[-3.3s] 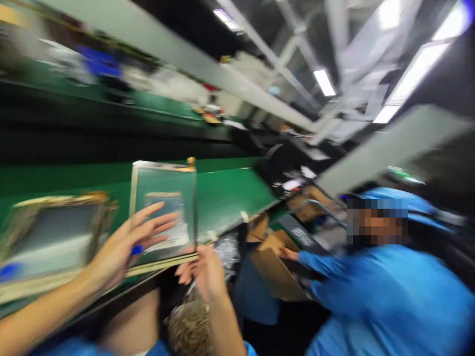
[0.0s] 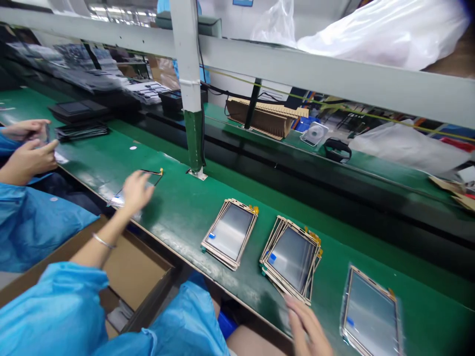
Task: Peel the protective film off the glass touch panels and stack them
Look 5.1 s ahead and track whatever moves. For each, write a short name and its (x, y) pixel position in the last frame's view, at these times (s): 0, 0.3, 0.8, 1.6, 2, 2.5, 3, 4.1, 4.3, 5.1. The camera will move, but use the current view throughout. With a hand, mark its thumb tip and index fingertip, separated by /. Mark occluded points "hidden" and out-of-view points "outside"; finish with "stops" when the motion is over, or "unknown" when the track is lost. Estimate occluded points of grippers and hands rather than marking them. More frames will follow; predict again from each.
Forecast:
glass touch panel: (232, 231) (232, 231) (233, 228) (243, 300) (250, 314) (258, 292) (281, 252) (276, 273) (278, 290) (170, 201)
thin tan backing strip: hidden hidden hidden hidden hidden hidden hidden (314, 258) (417, 275) hidden
left hand: (164, 188)/(162, 182) (222, 230)/(221, 219) (236, 225)/(237, 221) (239, 295)/(246, 294) (244, 310)/(252, 312) (251, 275)/(255, 275) (272, 252)/(275, 241) (260, 255)/(274, 255) (259, 267)/(274, 264) (186, 206)/(183, 192)
right hand: (274, 299)/(270, 287) (235, 249)/(244, 235) (244, 249)/(249, 236) (294, 278)/(287, 273) (304, 292)/(300, 297) outside outside (325, 268)/(328, 287) (412, 283)/(408, 303) (281, 288)/(279, 277)

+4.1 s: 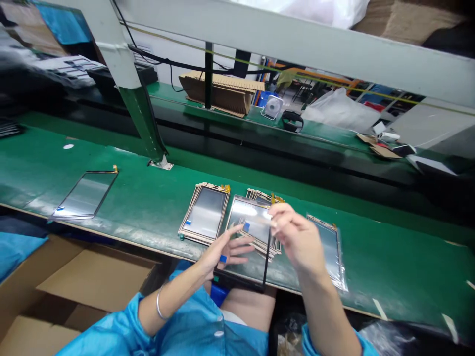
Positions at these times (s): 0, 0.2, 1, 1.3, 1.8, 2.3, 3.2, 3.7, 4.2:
glass touch panel: (244, 240) (247, 253) (134, 200) stops
glass touch panel: (206, 213) (206, 213) (206, 213) (206, 213) (204, 213) (205, 214) (206, 213) (219, 235) (215, 269)
thin tan backing strip: (270, 218) (338, 209) hidden hidden hidden hidden hidden hidden hidden
left hand: (230, 229)/(244, 226) (230, 239)/(244, 233) (151, 202)/(145, 188) (196, 217)/(193, 205) (200, 201)/(202, 198) (202, 205)/(202, 199) (202, 201)/(195, 186) (212, 227)/(220, 220) (219, 260)/(227, 259)
right hand: (278, 224)/(281, 237) (335, 216)/(333, 231) (253, 251)/(252, 242) (215, 230)/(220, 217) (215, 230)/(219, 216) (227, 207)/(225, 207) (229, 182)/(233, 190) (266, 193)/(255, 208) (256, 236)/(252, 235)

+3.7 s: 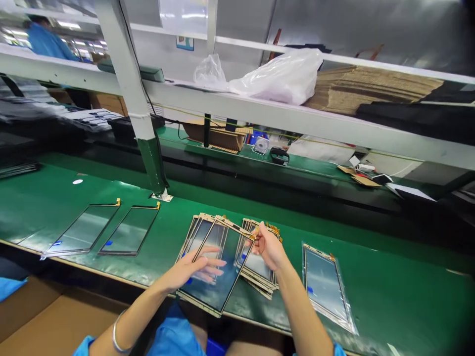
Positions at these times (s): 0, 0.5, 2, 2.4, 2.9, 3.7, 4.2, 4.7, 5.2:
glass touch panel: (217, 266) (213, 303) outside outside outside outside outside outside (263, 347)
left hand: (210, 258)/(218, 251) (217, 293)/(225, 293) outside outside outside outside outside (221, 335)/(234, 326) (245, 320)/(257, 320)
right hand: (258, 223)/(251, 238) (252, 266)/(248, 266) outside outside outside outside outside outside (310, 331)/(308, 313)

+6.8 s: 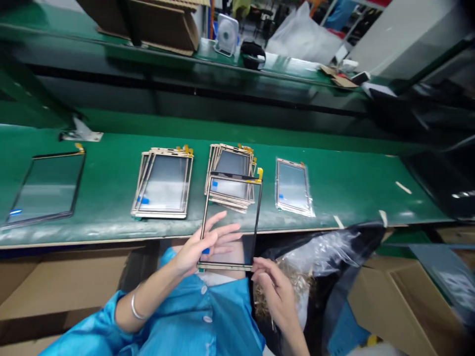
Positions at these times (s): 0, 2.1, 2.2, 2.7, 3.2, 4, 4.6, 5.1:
glass touch panel: (230, 222) (43, 196) (46, 187) stops
glass touch panel: (165, 183) (165, 183) (165, 183) (153, 190) (182, 253) (181, 282) (187, 271) (189, 274)
left hand: (216, 232)/(224, 213) (42, 174)/(42, 162) (119, 190)/(120, 175) (136, 200)/(132, 177) (173, 245)/(187, 240) (183, 275)/(197, 268) (181, 252)/(191, 252) (195, 261)/(198, 263)
right hand: (261, 271)/(254, 263) (198, 224)/(193, 215) (189, 215)/(189, 200) (171, 207)/(185, 184) (232, 195)/(225, 216) (219, 229)/(213, 233) (278, 263)/(274, 275) (242, 221)/(236, 222)

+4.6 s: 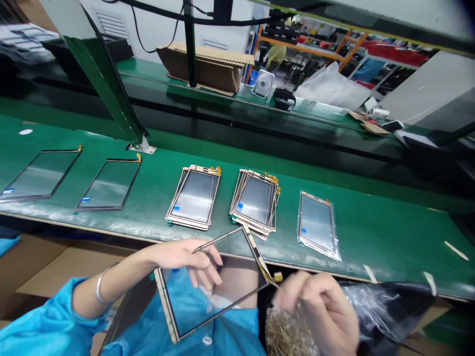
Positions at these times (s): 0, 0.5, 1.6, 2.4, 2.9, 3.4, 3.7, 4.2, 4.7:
glass touch panel: (214, 283) (216, 287) (244, 241) (249, 232) (248, 242) (249, 252) (238, 237) (238, 235) (232, 240)
left hand: (213, 262)/(218, 266) (224, 274)/(223, 279) (232, 238)/(243, 226) (240, 236)/(245, 221) (239, 254)/(249, 236) (233, 244)/(245, 236) (224, 237)/(235, 226) (228, 243)/(235, 228) (221, 247)/(226, 226)
right hand: (310, 294)/(306, 305) (270, 246)/(265, 245) (339, 344)/(336, 347) (317, 323)/(310, 320) (265, 290)/(270, 310) (278, 260)/(275, 269) (271, 283)/(268, 280) (258, 286)/(253, 289) (329, 277)/(323, 271)

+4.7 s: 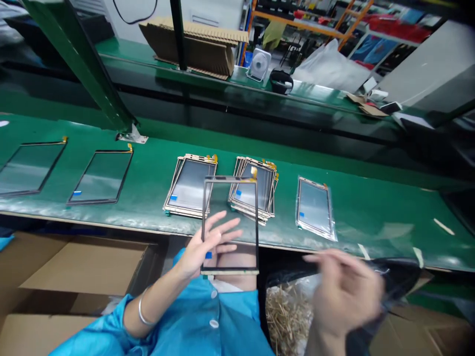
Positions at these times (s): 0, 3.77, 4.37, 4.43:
left hand: (221, 233)/(225, 213) (303, 193)/(303, 195) (323, 192)/(319, 191) (324, 190)/(322, 187)
right hand: (328, 254)/(322, 249) (327, 214)/(324, 213) (315, 214)/(308, 210) (315, 213)/(307, 210)

